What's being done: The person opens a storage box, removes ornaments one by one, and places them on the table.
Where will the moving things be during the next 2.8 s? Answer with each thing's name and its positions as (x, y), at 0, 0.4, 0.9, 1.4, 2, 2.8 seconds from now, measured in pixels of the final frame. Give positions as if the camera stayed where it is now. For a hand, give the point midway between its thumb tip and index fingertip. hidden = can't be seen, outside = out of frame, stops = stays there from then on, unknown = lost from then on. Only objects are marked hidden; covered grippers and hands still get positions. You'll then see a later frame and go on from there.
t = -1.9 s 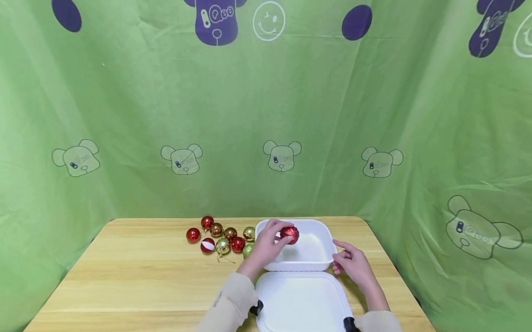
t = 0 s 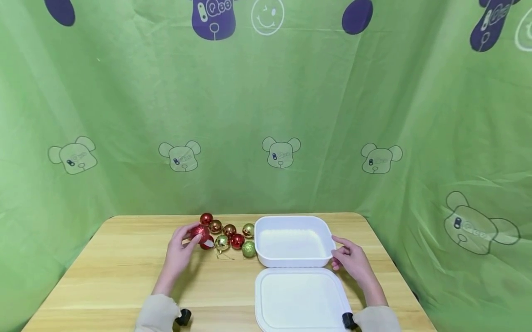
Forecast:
red patterned ball ornament: (200, 233) (190, 235) (187, 240) (187, 245) (189, 245) hidden
left hand: (214, 229) (204, 230) (201, 235) (201, 239) (203, 240) unknown

